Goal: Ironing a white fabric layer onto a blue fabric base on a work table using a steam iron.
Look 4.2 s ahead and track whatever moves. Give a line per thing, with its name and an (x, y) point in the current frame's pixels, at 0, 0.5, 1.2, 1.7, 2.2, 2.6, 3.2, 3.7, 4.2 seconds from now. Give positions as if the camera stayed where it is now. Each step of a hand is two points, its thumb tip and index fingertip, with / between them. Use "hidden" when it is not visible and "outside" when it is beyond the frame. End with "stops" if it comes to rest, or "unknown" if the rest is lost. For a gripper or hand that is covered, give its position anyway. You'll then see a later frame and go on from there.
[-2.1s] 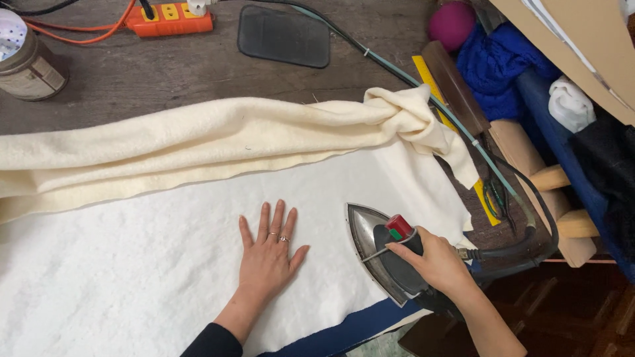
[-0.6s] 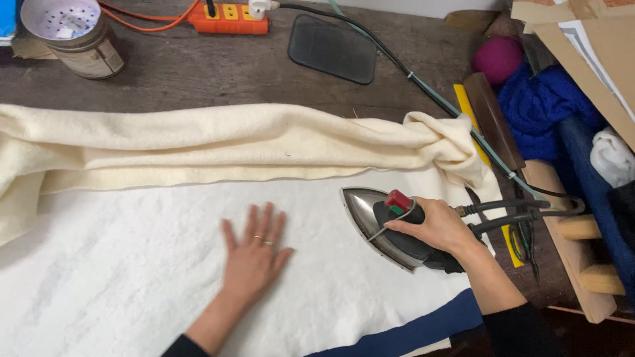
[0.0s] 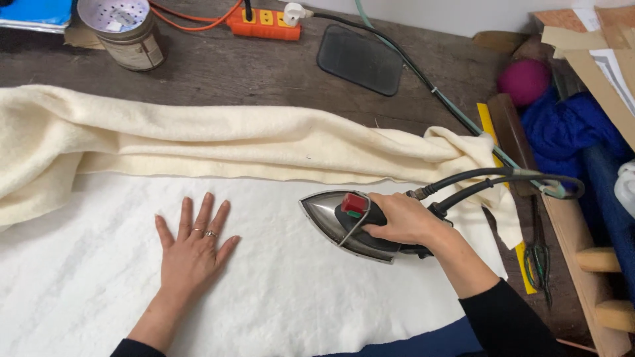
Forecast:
steam iron with red knob: (359, 224) (360, 225) (354, 225) (297, 226) (293, 226) (294, 227) (277, 224) (240, 222) (173, 214)
left hand: (237, 241)/(226, 203) (239, 236)/(228, 203) (238, 236)/(228, 202) (234, 232)/(216, 198) (150, 205)/(129, 174) (101, 197)/(90, 165) (123, 220)/(110, 191) (122, 221)/(108, 191) (112, 218)/(89, 191)
right hand: (366, 227)/(373, 220) (369, 221)/(371, 200) (362, 221)/(363, 203) (303, 223)/(308, 204) (301, 223)/(305, 200) (302, 225)/(306, 199) (279, 217)/(288, 193) (236, 216)/(248, 187) (161, 208)/(183, 181)

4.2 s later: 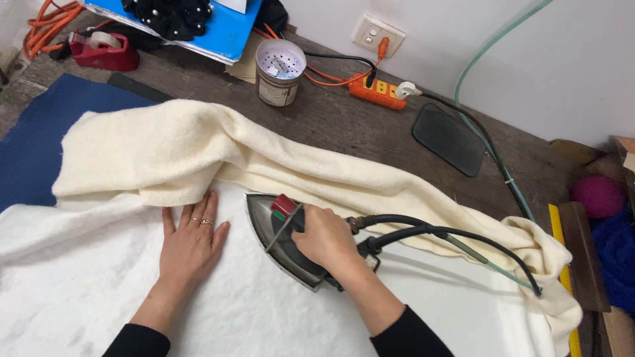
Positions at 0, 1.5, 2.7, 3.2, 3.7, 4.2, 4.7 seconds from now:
steam iron with red knob: (296, 239) (258, 239) (260, 250) (261, 241) (262, 259) (336, 282) (365, 289)
left hand: (228, 224)/(215, 195) (173, 227)/(177, 209) (173, 227)/(176, 209) (173, 227)/(176, 208) (174, 227)/(178, 208) (173, 228)/(174, 207) (273, 244)/(264, 214)
right hand: (292, 232)/(307, 211) (257, 239)/(262, 208) (263, 244)/(273, 240) (264, 232)/(273, 230) (271, 252)/(278, 249) (347, 290)/(347, 275) (375, 297)/(379, 287)

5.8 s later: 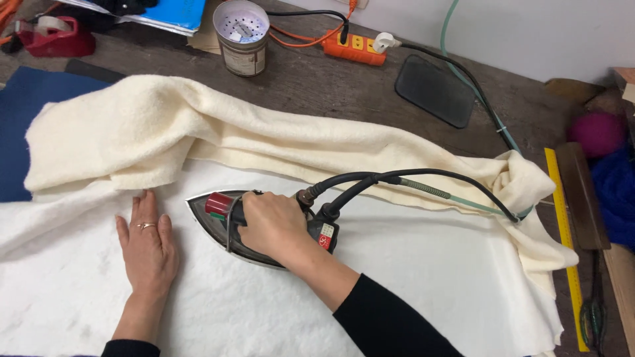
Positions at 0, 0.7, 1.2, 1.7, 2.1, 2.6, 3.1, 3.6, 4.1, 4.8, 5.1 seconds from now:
steam iron with red knob: (248, 226) (260, 231) (372, 240) (398, 241) (398, 241) (382, 235) (271, 191) (322, 224) (458, 269) (464, 270) (465, 273)
left hand: (162, 219)/(149, 193) (176, 216)/(166, 192) (266, 208)/(250, 180) (267, 207)/(249, 179) (267, 207)/(249, 179) (265, 205)/(248, 179) (212, 207)/(201, 186) (236, 210)/(230, 186) (335, 240)/(331, 202) (339, 242)/(335, 205) (340, 239)/(332, 207)
right hand: (248, 224)/(257, 217) (265, 230)/(266, 220) (383, 246)/(381, 230) (407, 244)/(408, 230) (408, 244)/(407, 227) (388, 234)/(392, 217) (264, 184)/(278, 181) (328, 225)/(332, 215) (470, 270)/(468, 264) (472, 269)/(476, 267) (476, 270)/(479, 257)

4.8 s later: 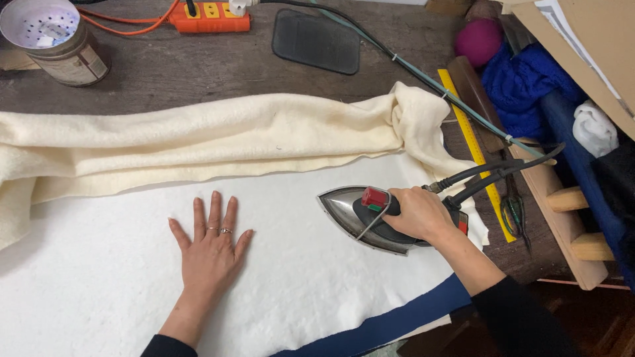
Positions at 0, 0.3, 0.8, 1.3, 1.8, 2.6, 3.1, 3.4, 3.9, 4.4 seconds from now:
steam iron with red knob: (380, 217) (380, 220) (382, 222) (392, 232) (425, 260) (401, 277) (395, 283) (393, 283) (392, 283) (400, 293)
left hand: (250, 235)/(233, 199) (251, 232)/(234, 201) (247, 234)/(233, 207) (291, 272)/(268, 245) (292, 275)/(268, 249) (277, 297)/(250, 271) stops
right hand: (385, 214)/(391, 210) (386, 214)/(389, 200) (387, 214)/(391, 206) (397, 228)/(401, 221) (430, 258)/(426, 243) (410, 285)/(405, 268) (404, 293)/(395, 273) (405, 293)/(394, 272) (404, 293)/(393, 271) (413, 305)/(402, 285)

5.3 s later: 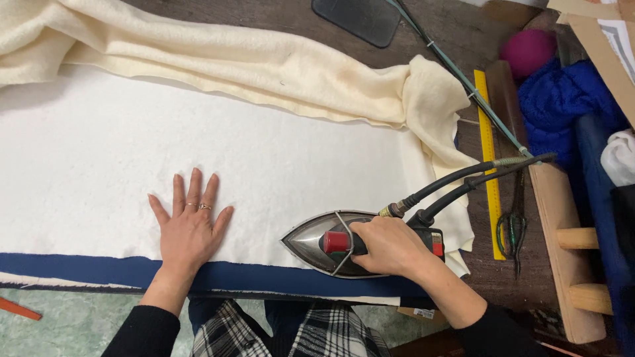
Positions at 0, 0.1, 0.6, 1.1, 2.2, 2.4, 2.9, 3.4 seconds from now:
steam iron with red knob: (347, 243) (346, 243) (346, 244) (335, 239) (249, 238) stops
left hand: (233, 207)/(216, 177) (233, 207)/(216, 177) (232, 207)/(215, 177) (226, 207)/(212, 178) (163, 208)/(143, 183) (180, 205)/(166, 179) stops
right hand: (353, 257)/(355, 241) (354, 257)/(355, 240) (353, 257)/(356, 241) (334, 247)/(343, 231) (249, 247)/(256, 229) (246, 247)/(257, 231) (251, 246)/(260, 229) (250, 246)/(269, 233)

